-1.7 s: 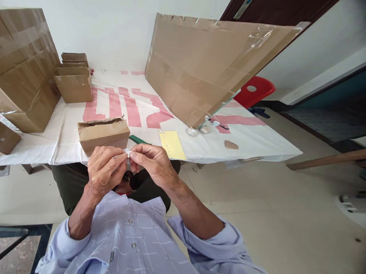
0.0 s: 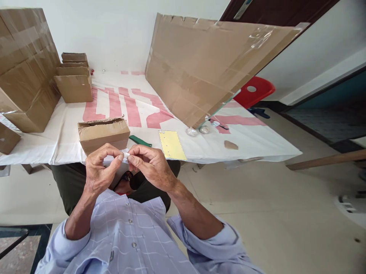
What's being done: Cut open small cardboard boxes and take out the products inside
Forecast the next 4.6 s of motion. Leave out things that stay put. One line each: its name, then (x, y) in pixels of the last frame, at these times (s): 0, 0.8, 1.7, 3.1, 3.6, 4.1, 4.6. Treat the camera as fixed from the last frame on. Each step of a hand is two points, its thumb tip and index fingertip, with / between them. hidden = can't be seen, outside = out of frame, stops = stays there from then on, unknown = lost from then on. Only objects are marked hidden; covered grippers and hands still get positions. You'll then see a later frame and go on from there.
small white label sticker: (126, 157) (128, 157) (128, 159) (183, 149) (176, 128) (170, 128) (168, 129)
left hand: (123, 154)/(122, 162) (126, 155)/(122, 161) (127, 154)/(125, 163) (138, 160)/(134, 160) (142, 165)/(141, 165) (139, 165)/(139, 165) (136, 164)/(136, 164)
right hand: (122, 158)/(129, 163) (130, 157)/(128, 162) (130, 155)/(132, 166) (181, 148)/(181, 151) (173, 129)/(174, 132) (169, 130)/(168, 132) (170, 130)/(166, 131)

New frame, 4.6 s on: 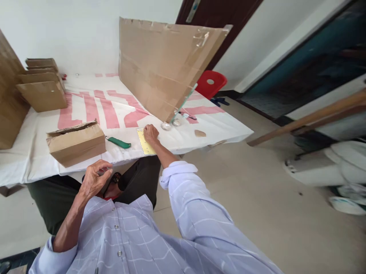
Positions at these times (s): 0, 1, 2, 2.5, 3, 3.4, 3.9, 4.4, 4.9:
small cardboard box with torn flaps: (77, 144) (73, 148) (78, 148) (86, 150) (82, 151) (67, 152) stops
colorful printed product pouch: hidden (74, 148) (80, 150) (85, 152) (75, 130) (65, 130) (55, 111) (65, 116) (67, 118)
right hand: (146, 129)/(143, 131) (101, 150)/(99, 149) (86, 151)/(88, 150) (88, 157)/(89, 150) (72, 138)/(79, 133) (62, 139)/(69, 133) (76, 111)/(82, 117) (78, 116)/(84, 116) (79, 116)/(86, 118)

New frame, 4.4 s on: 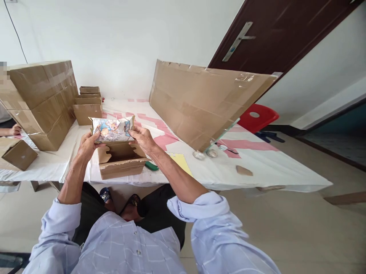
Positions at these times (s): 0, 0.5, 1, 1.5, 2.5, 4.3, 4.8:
small cardboard box with torn flaps: (121, 160) (121, 160) (121, 160) (121, 160) (126, 157) (175, 133) (105, 130)
colorful printed product pouch: (113, 129) (113, 131) (113, 117) (101, 122) (90, 126) stops
left hand: (102, 130)/(101, 134) (102, 130)/(100, 135) (98, 121)/(98, 122) (92, 126)/(89, 127) (88, 137)/(83, 135) (130, 162)/(129, 154) (115, 150)/(113, 151)
right hand: (124, 131)/(126, 132) (123, 131)/(127, 133) (135, 118)/(132, 114) (131, 130)/(135, 121) (139, 145)/(150, 151) (188, 138)/(190, 141) (122, 132)/(123, 132)

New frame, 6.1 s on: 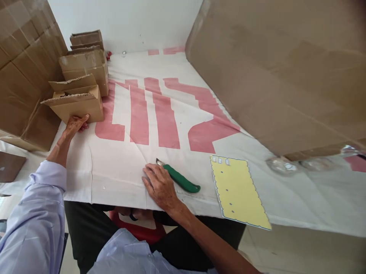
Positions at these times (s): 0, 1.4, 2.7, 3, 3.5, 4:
right hand: (145, 175)/(141, 170) (144, 173)/(139, 171) (169, 176)/(170, 175) stops

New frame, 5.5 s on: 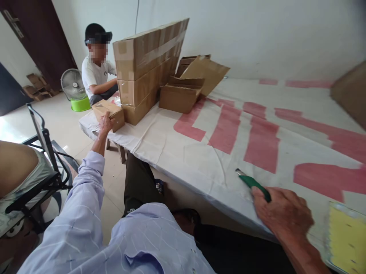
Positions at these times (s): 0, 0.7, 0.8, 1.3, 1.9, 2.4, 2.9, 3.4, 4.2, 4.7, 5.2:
green utility knife: (254, 186) (254, 186) (254, 186) (254, 186) (254, 186) (254, 186) (254, 186) (254, 186) (264, 182) (346, 152) (306, 162)
small taped cardboard box with barcode: (109, 115) (128, 128) (128, 128) (128, 126) (127, 127) (163, 126) (206, 147) (209, 148) (214, 150) stops
left hand: (113, 121)/(110, 114) (119, 118)/(111, 111) (117, 119)/(112, 115) (114, 119)/(108, 119) (113, 126)/(109, 121) (138, 136)/(132, 118) (181, 141)/(176, 129) (182, 140)/(180, 135) (187, 152)/(187, 138) stops
right hand: (253, 187)/(259, 196) (253, 188)/(259, 197) (252, 188)/(257, 195) (253, 188)/(254, 191) (169, 151)/(167, 143) (185, 142)/(182, 133) (250, 164)/(232, 164) (245, 162)/(240, 152) (256, 185)/(258, 184) (350, 166)/(321, 169) (285, 161)/(276, 163)

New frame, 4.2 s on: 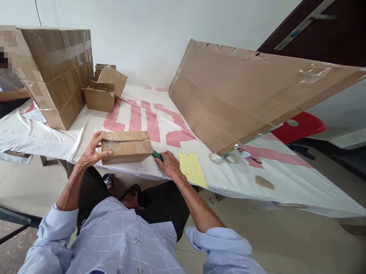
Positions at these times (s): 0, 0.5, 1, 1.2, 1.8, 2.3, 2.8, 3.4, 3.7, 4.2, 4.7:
green utility knife: (158, 156) (171, 132) (160, 142) (155, 140) (178, 137) (165, 139) (165, 136) (184, 129) (173, 137) (160, 160) (160, 160)
small taped cardboard box with barcode: (126, 146) (126, 148) (126, 148) (126, 147) (128, 146) (129, 146) (133, 146) (133, 144) (134, 143) (134, 143) (133, 146)
left hand: (113, 153)/(111, 140) (113, 154)/(111, 140) (113, 154)/(111, 140) (113, 153)/(111, 140) (114, 151)/(112, 139) (115, 149)/(114, 138) (121, 150)/(119, 138) (120, 149)/(119, 136) (120, 151)/(119, 130) (117, 144)/(119, 127) (113, 145)/(115, 125)
right hand: (156, 159)/(157, 158) (175, 138)/(171, 142) (156, 143)/(155, 145) (155, 140)/(153, 142) (176, 139)/(173, 139) (162, 141)/(161, 142) (165, 136)/(164, 138) (179, 130)/(180, 132) (170, 139)/(170, 140) (159, 137)/(155, 134) (151, 149)/(153, 150)

